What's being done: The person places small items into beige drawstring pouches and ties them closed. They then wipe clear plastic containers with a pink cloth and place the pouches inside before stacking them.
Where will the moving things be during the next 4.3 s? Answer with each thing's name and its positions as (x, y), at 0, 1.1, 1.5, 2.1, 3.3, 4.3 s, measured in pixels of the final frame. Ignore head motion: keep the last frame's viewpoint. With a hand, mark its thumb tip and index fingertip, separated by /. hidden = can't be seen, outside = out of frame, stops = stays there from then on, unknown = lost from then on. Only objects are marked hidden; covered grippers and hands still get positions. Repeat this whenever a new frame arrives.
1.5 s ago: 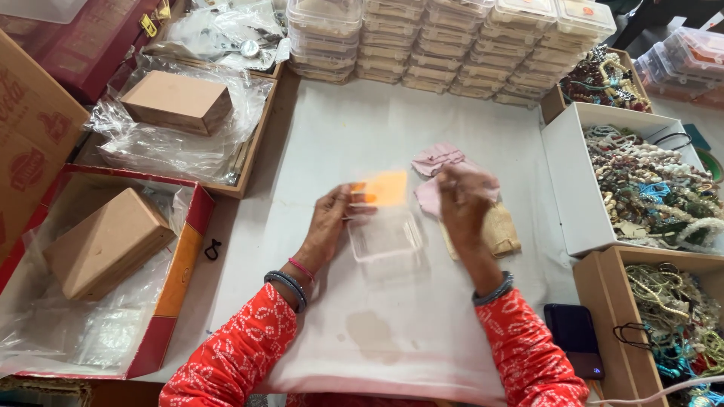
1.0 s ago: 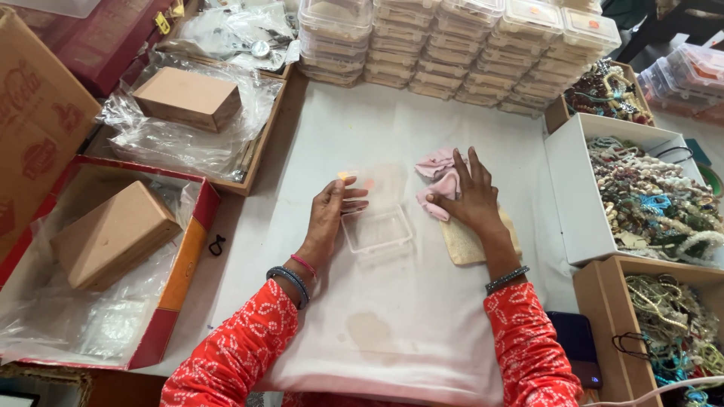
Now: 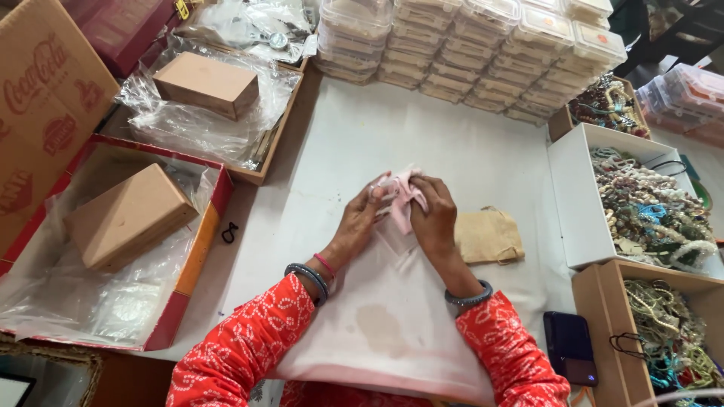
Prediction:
clear plastic container with hinged lid: (393, 220) (389, 204) (390, 213) (405, 220) (396, 195) (382, 178)
pink cloth: (404, 197) (388, 222) (397, 205) (420, 195) hidden (379, 211)
left hand: (376, 189)/(389, 173) (381, 193)/(387, 172) (375, 191)/(387, 173) (383, 196)/(398, 181) (388, 202)/(387, 170) (372, 184)/(384, 173)
right hand: (415, 193)/(414, 178) (388, 210)/(393, 206) (406, 194)/(410, 188) (428, 188)/(437, 181) (387, 224)/(386, 217) (377, 217)/(382, 190)

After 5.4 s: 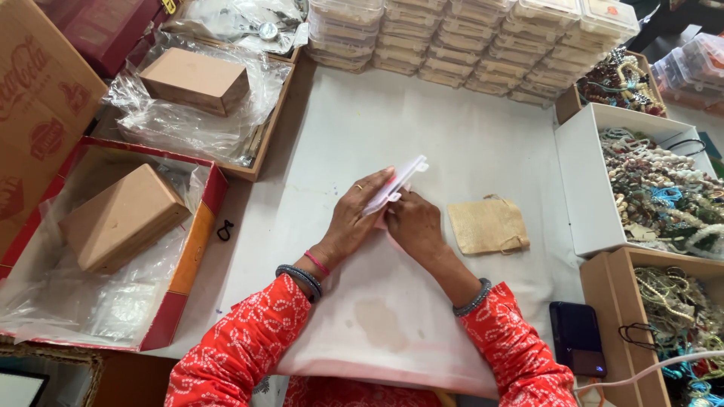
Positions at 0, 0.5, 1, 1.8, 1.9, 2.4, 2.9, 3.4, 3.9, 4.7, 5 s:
clear plastic container with hinged lid: (394, 190) (383, 184) (393, 190) (354, 184) (352, 184) (359, 183) (377, 194) (385, 199) (367, 181) (389, 202) (387, 197)
pink cloth: (387, 215) (382, 231) (378, 233) (388, 204) (363, 225) (375, 212) (410, 197) (424, 192) (386, 192) (430, 179) (408, 200)
left hand: (383, 198)/(390, 168) (377, 192)/(379, 164) (382, 200)/(387, 169) (317, 170)/(333, 158) (313, 171)/(328, 159) (335, 174)/(347, 163) (362, 184)/(376, 179) (376, 194)/(389, 190) (363, 193)/(373, 188) (389, 208)/(400, 211) (372, 196)/(380, 192)
right hand: (390, 209)/(391, 210) (378, 213)/(373, 194) (380, 214)/(384, 199) (386, 207)/(390, 192) (361, 235)/(361, 213) (374, 223)/(373, 207) (424, 188)/(420, 184) (423, 190)/(419, 181) (371, 230)/(365, 204) (419, 189)/(432, 171) (413, 197)/(412, 175)

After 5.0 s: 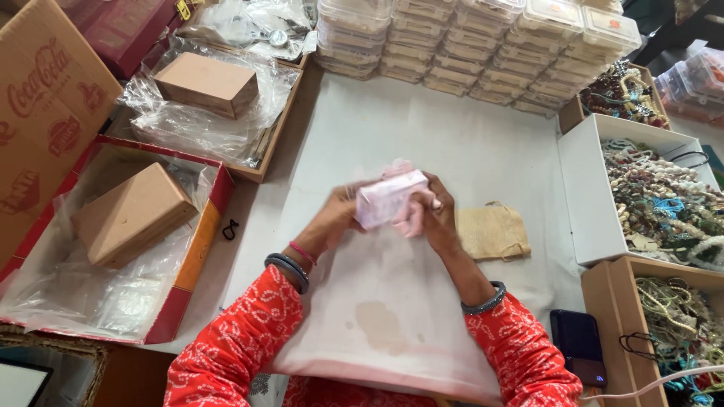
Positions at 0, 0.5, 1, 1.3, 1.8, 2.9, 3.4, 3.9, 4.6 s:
clear plastic container with hinged lid: (389, 198) (377, 192) (384, 208) (389, 210) (375, 221) (389, 207) (364, 207) (380, 197) (376, 219)
pink cloth: (409, 201) (427, 185) (433, 179) (449, 160) (387, 181) (414, 181) (382, 207) (410, 190) (403, 194)
left hand: (374, 197)/(383, 193) (366, 180)/(370, 166) (384, 239)/(379, 181) (391, 247)/(373, 175) (381, 250)/(362, 168) (376, 197)/(375, 190) (378, 201)/(347, 159) (381, 223)/(371, 162) (363, 190)/(364, 191)
right hand: (415, 198)/(414, 177) (431, 180)/(434, 171) (426, 193)/(430, 171) (444, 169)/(452, 156) (379, 210)/(380, 185) (421, 182)/(417, 179) (374, 219)/(381, 196) (394, 208)/(396, 180) (405, 199)/(412, 190)

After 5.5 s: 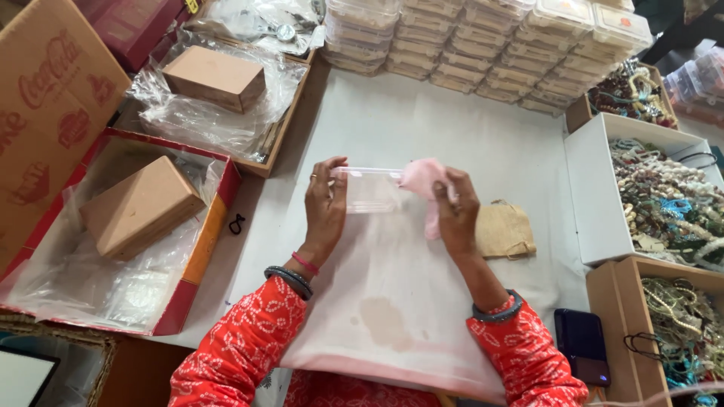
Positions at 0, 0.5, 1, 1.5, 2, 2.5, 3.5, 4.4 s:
clear plastic container with hinged lid: (371, 190) (351, 177) (354, 181) (354, 180) (349, 179) (352, 179) (362, 185) (374, 176)
pink cloth: (427, 188) (417, 186) (414, 188) (494, 172) (422, 183) (435, 184) (428, 177) (379, 207)
left hand: (341, 171)/(346, 164) (319, 163)/(324, 154) (321, 165)/(325, 157) (321, 163)/(326, 157) (318, 164)/(324, 157) (320, 164)/(326, 156) (335, 168)/(340, 159) (354, 177)/(371, 171)
right hand: (434, 186)/(436, 175) (424, 201)/(433, 166) (427, 181)/(451, 152) (576, 124)/(581, 126) (430, 176)/(440, 152) (474, 183)/(485, 166) (431, 192)/(429, 167) (386, 213)/(372, 199)

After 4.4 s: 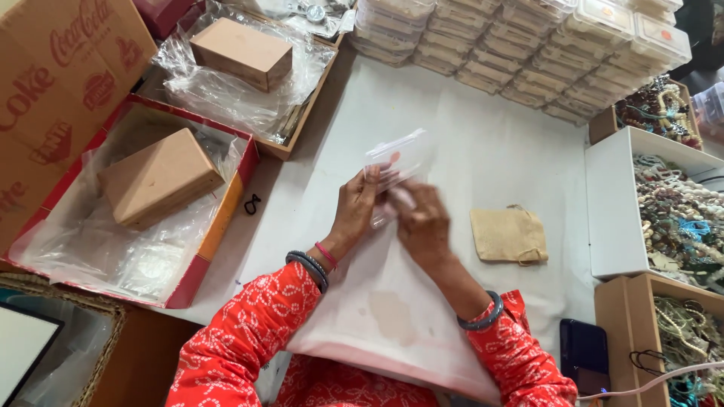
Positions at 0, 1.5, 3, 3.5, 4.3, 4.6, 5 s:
clear plastic container with hinged lid: (394, 170) (412, 168) (373, 170) (396, 184) (376, 178) (393, 172) (402, 174)
pink cloth: (396, 201) (405, 194) (407, 197) (432, 195) (386, 221) (391, 204) (411, 209)
left hand: (374, 169)/(391, 164) (394, 183)/(402, 165) (342, 164)/(354, 161) (378, 178)/(386, 180) (356, 172)/(359, 156) (369, 176)/(389, 175) (371, 173)/(390, 172)
right hand: (403, 208)/(391, 192) (399, 203)/(396, 185) (411, 216)/(400, 199) (436, 202)/(433, 173) (393, 229)/(391, 206) (397, 217)/(380, 199) (416, 215)/(405, 196)

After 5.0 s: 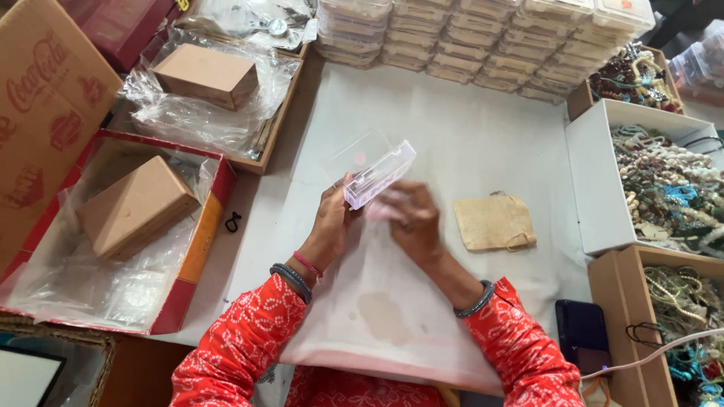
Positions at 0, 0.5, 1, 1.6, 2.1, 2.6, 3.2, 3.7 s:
clear plastic container with hinged lid: (376, 173) (379, 175) (396, 194) (413, 191) (408, 188) (398, 175) stops
pink cloth: (387, 207) (362, 221) (544, 153) (558, 196) stops
beige drawstring pouch: (493, 223) (493, 223) (493, 223) (500, 224) (491, 215) (444, 215) (411, 199) (419, 196)
left hand: (346, 175)/(367, 173) (359, 183)/(372, 184) (373, 181)/(381, 179) (392, 184)/(360, 141) (435, 224)/(436, 182) (429, 225)/(438, 210) (398, 185)/(414, 186) (406, 192)/(414, 184)
right hand: (395, 212)/(381, 195) (372, 227)/(352, 216) (545, 162)/(550, 139) (518, 221)/(536, 213) (515, 203)/(520, 189) (465, 200)/(471, 169) (427, 220)/(410, 207) (450, 192)/(438, 184)

